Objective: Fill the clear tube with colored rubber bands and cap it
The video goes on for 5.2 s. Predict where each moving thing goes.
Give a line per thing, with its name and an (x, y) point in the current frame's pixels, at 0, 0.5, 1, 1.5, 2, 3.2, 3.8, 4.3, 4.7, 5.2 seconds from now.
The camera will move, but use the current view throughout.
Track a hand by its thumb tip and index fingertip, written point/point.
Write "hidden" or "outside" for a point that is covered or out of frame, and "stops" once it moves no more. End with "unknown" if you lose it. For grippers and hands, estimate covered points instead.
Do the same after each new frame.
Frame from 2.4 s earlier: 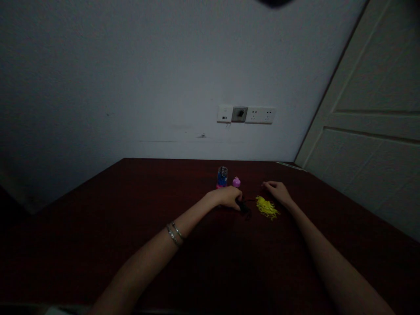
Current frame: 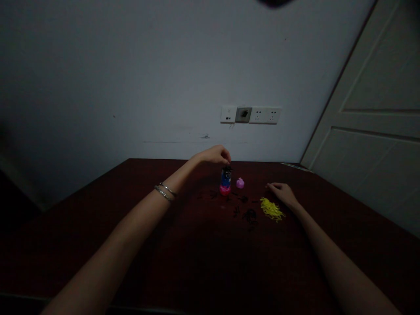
right hand: (268, 185)/(266, 189) (268, 185)/(266, 189) (268, 185)/(266, 189) (268, 184)/(266, 190) (268, 184)/(266, 190) (253, 184)/(251, 188) (243, 190)/(246, 195) (234, 193)/(239, 201) (239, 188)/(244, 197) (242, 189)/(248, 197)

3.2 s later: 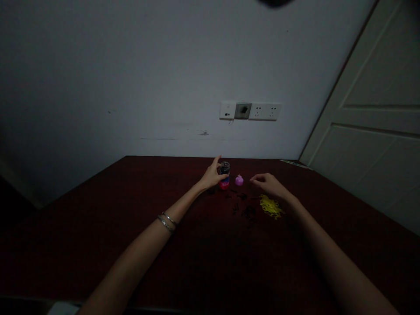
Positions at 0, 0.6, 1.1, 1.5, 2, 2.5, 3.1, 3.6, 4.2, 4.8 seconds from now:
left hand: (228, 176)/(222, 156) (226, 175)/(219, 157) (216, 172)/(217, 163) (194, 195)/(196, 194) (205, 200)/(208, 199) (219, 196)/(220, 198) (212, 193)/(212, 192) (221, 200)/(223, 200) (219, 200)/(224, 196) (223, 197)/(226, 200)
right hand: (252, 181)/(250, 185) (241, 187)/(244, 192) (233, 190)/(238, 198) (238, 186)/(243, 194) (240, 186)/(247, 195) (237, 185)/(240, 194) (239, 190)/(246, 197) (232, 188)/(236, 197) (234, 191)/(231, 193) (241, 202)/(236, 199)

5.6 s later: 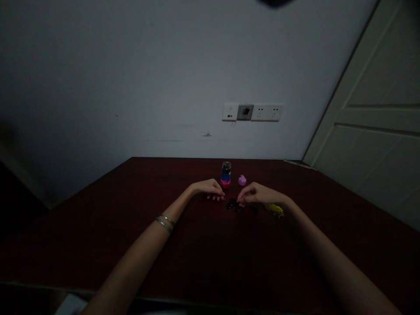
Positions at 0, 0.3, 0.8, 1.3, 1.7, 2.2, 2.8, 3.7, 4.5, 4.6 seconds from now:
bunch of black rubber bands: hidden hidden hidden (234, 204) (236, 204) (234, 174) (228, 158) (227, 163) stops
left hand: (225, 196)/(223, 200) (228, 201)/(224, 203) (228, 202)/(231, 206) (216, 182)/(218, 186) (211, 181)/(214, 184) (212, 182)/(215, 185) (213, 182)/(215, 185) (213, 182)/(215, 185) (214, 184)/(216, 187) (216, 188)/(218, 190)
right hand: (243, 202)/(239, 204) (253, 199)/(253, 200) (241, 194)/(241, 197) (239, 208)/(236, 203) (240, 203)/(237, 204) (234, 174)/(232, 174) (229, 157)/(227, 158) (228, 161)/(225, 161) (235, 161)/(233, 163) (240, 172)/(239, 174)

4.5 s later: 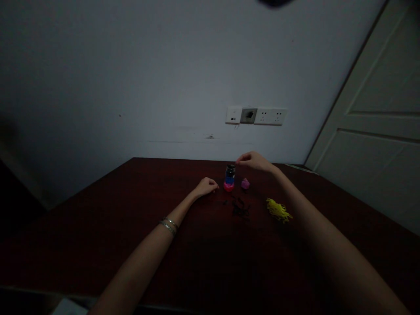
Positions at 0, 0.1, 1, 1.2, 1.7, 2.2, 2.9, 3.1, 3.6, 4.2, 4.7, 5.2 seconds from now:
bunch of black rubber bands: (240, 208) (240, 208) (240, 208) (240, 208) (240, 208) (240, 208) (239, 209) (239, 210) (237, 212) (235, 209) (230, 163) (229, 164)
left hand: (217, 186)/(219, 189) (219, 190)/(220, 192) (228, 201)/(231, 203) (231, 202)/(237, 198) (230, 202)/(230, 202) (227, 211)/(229, 203) (235, 209)/(236, 207) (227, 200)/(228, 203) (217, 191)/(217, 193) (215, 189)/(217, 191) stops
right hand: (238, 164)/(237, 166) (244, 175)/(242, 178) (248, 195)/(241, 192) (248, 194)/(241, 191) (247, 198)/(242, 196) (247, 202)/(243, 200) (245, 215)/(238, 208) (244, 223)/(235, 207) (243, 216)/(236, 214) (239, 209)/(234, 210) (235, 164)/(231, 163) (233, 165)/(229, 164)

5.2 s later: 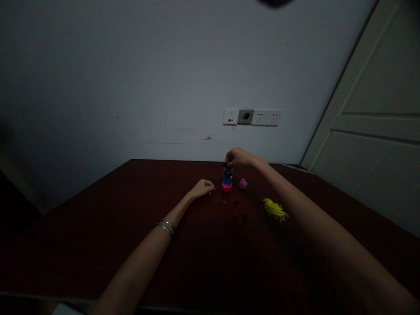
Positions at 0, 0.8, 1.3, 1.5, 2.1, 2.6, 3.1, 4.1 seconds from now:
left hand: (213, 189)/(215, 191) (213, 189)/(215, 191) (214, 188)/(215, 191) (214, 188)/(215, 191) (212, 182)/(212, 184) (208, 182)/(209, 178) (216, 184)/(221, 183) (214, 190)/(217, 190)
right hand: (230, 166)/(227, 165) (221, 157)/(229, 170) unknown

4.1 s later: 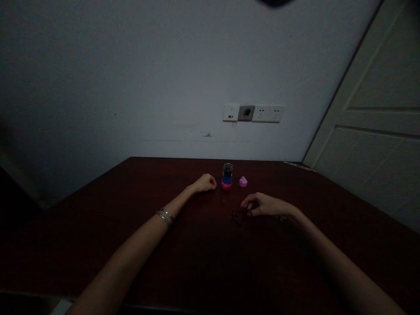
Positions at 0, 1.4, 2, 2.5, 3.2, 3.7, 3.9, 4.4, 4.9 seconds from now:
bunch of black rubber bands: (239, 214) (236, 211) (234, 216) (231, 215) (229, 161) (226, 163) hidden hidden hidden
left hand: (213, 188)/(216, 188) (230, 207)/(234, 209) (218, 189)/(223, 188) (215, 189)/(220, 188) (214, 188)/(219, 189) (214, 189)/(219, 189) (214, 189)/(219, 189) (218, 191)/(223, 191) (223, 206)/(226, 206)
right hand: (250, 215)/(242, 209) (241, 218)/(234, 210) (234, 222)/(229, 215) (235, 213)/(232, 219) (230, 160)/(229, 162) (226, 162)/(226, 164) (227, 159)/(227, 164) (234, 169)/(233, 170) (241, 209)/(235, 211)

